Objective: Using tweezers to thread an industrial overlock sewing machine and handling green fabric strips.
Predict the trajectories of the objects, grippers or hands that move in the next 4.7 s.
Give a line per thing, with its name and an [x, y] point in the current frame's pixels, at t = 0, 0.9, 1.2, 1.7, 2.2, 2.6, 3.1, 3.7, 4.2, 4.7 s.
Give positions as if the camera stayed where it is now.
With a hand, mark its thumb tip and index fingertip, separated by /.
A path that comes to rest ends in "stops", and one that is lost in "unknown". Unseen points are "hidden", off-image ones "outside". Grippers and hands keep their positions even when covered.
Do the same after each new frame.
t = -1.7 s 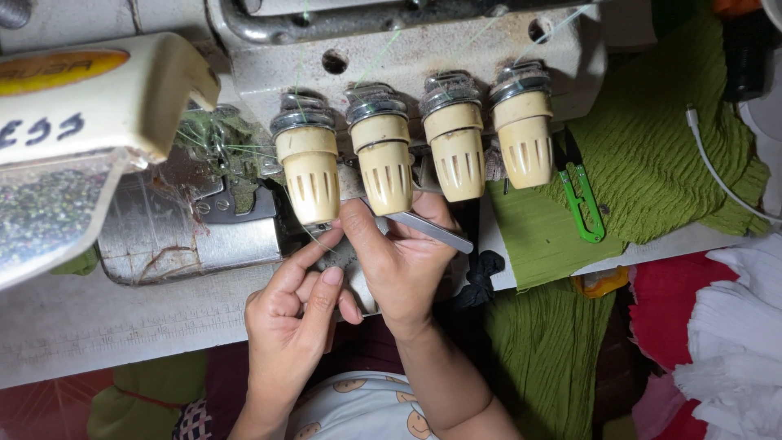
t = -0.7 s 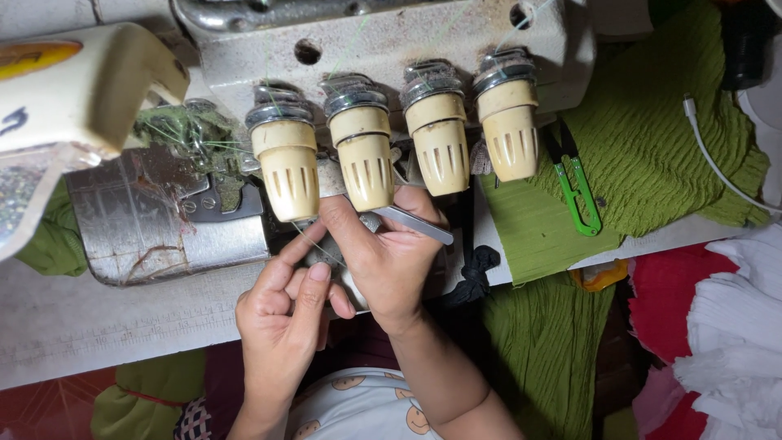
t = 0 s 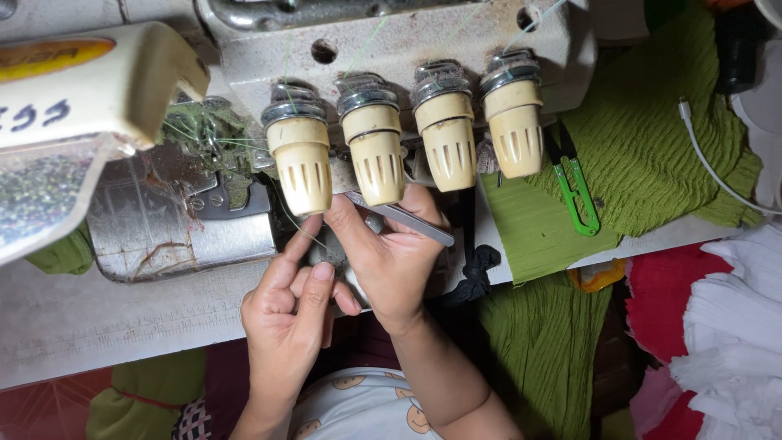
metal tweezers: [403, 219] [434, 302] [578, 299] [590, 171] [571, 138] hidden hidden hidden hidden hidden
green thread snips: [573, 188] [573, 188] [573, 188] [573, 188] [570, 186] [567, 183] [331, 389] [553, 264] [508, 272] [508, 272]
thin pale green thread: [310, 236] hidden hidden [321, 347] [332, 353] [347, 344] [331, 384] hidden hidden hidden
green fabric strip: hidden hidden [92, 92] [92, 92] [92, 92] [92, 92] [92, 92] [92, 92] [18, 84] [152, 98]
left hand: [326, 267]/[314, 216] [312, 340]/[331, 315] [330, 380]/[336, 374] [288, 336]/[301, 306] [303, 334]/[322, 289] [352, 374]/[362, 376] outside [189, 389]/[194, 362] [126, 129]/[107, 91] [167, 125]/[134, 106]
right hand: [340, 196]/[370, 214] [432, 308]/[451, 300] [557, 285]/[581, 280] [546, 172]/[569, 171] [532, 156]/[537, 155] [562, 185]/[586, 168] [371, 333]/[409, 290] [573, 220]/[611, 185] [567, 263]/[620, 247] [540, 278]/[546, 265]

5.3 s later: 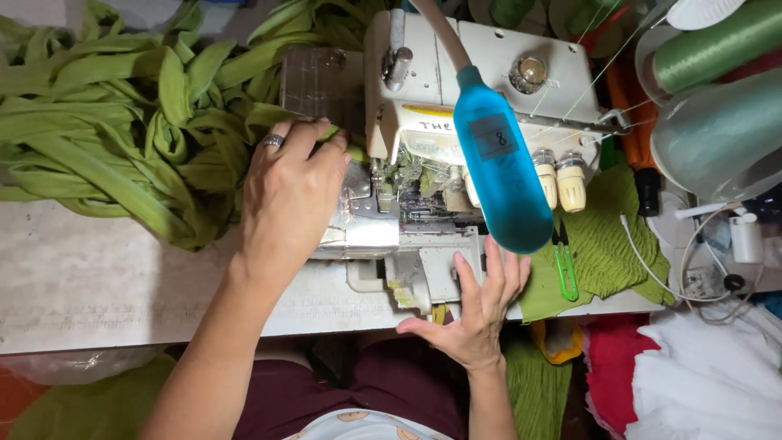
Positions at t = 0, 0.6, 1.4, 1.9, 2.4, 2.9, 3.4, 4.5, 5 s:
hinged white sewing machine cover: [434, 276] [434, 276] [434, 276] [434, 276] [434, 276] [434, 276] [434, 276] [441, 275] [443, 217]
green fabric strip: [320, 130] [312, 127] [341, 131] [293, 119] [279, 123] [290, 126] [291, 128] [340, 163] [338, 159]
left hand: [341, 155]/[339, 143] [336, 152]/[330, 130] [326, 146]/[323, 120] [330, 161]/[341, 144] [336, 165]/[353, 153] [338, 173]/[359, 161] [339, 180]/[361, 165] [343, 159]/[319, 144] [334, 167]/[315, 147]
right hand: [396, 327]/[458, 257] [392, 314]/[453, 252] [397, 327]/[452, 253] [396, 324]/[451, 253] [395, 323]/[449, 255] [396, 322]/[450, 254] [399, 322]/[454, 255] [416, 286]/[491, 250] [442, 224]/[582, 218]

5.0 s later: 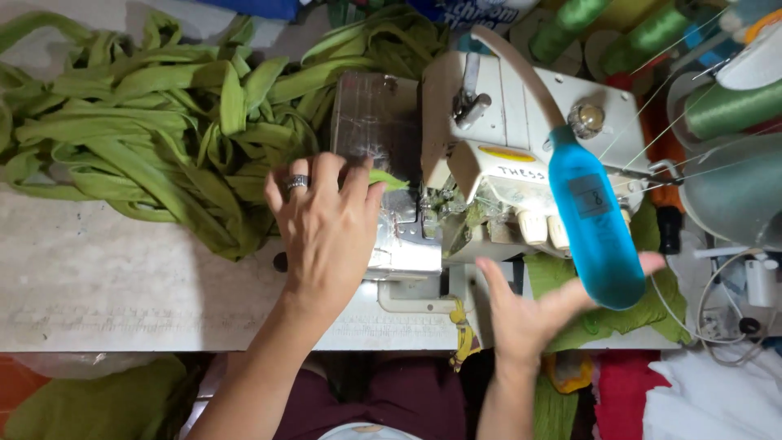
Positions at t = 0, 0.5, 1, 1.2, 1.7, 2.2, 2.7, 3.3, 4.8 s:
green fabric strip: [382, 180] [375, 189] [281, 218] [306, 248] [325, 303] [374, 377] [362, 377] [389, 348] hidden
green fabric strip: hidden hidden hidden hidden hidden hidden hidden [281, 251] [406, 266]
left hand: [382, 189]/[366, 168] [356, 192]/[352, 192] [404, 271]/[400, 291] [489, 279]/[482, 293] [448, 385]/[474, 367] [350, 389]/[354, 368] [328, 363]/[301, 377] [258, 236]/[246, 253] [342, 158]/[326, 163]
right hand: [480, 250]/[627, 259] [494, 296]/[526, 291] [496, 297]/[514, 287] [500, 300]/[510, 289] [457, 399]/[458, 333] [448, 379]/[440, 366] outside/[422, 374] [449, 382]/[441, 398] [493, 408]/[479, 416]

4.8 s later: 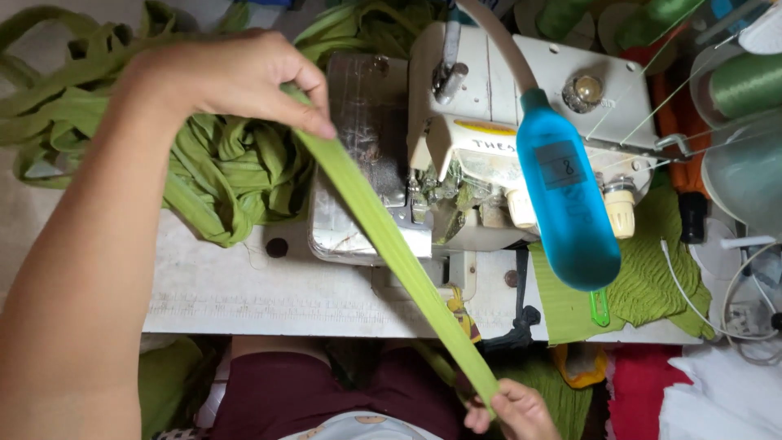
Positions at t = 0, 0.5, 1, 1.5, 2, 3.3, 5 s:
green fabric strip: [397, 251] [399, 246] [416, 259] [408, 264] [410, 272] [408, 241] [427, 251]
left hand: [324, 138]/[309, 144] [403, 84]/[390, 65] unknown
right hand: [491, 397]/[476, 405] [390, 424]/[381, 429] [410, 419]/[394, 418] [385, 411]/[373, 409] [387, 392]/[373, 393] [407, 294]/[396, 295] [416, 293]/[400, 287]

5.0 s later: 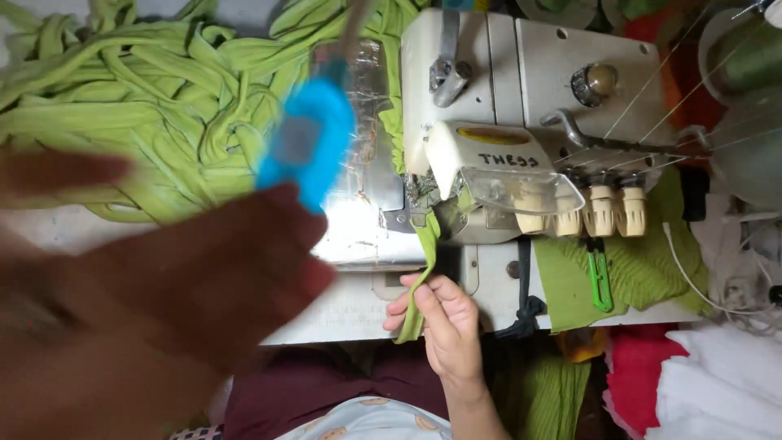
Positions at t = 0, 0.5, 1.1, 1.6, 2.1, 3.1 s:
green fabric strip: [428, 244] [424, 246] [422, 276] [408, 282] stops
right hand: [419, 289]/[402, 282] [417, 294]/[402, 286] [417, 367]/[399, 365] [405, 376]/[387, 375] [407, 377]/[387, 380] [400, 371]/[380, 380]

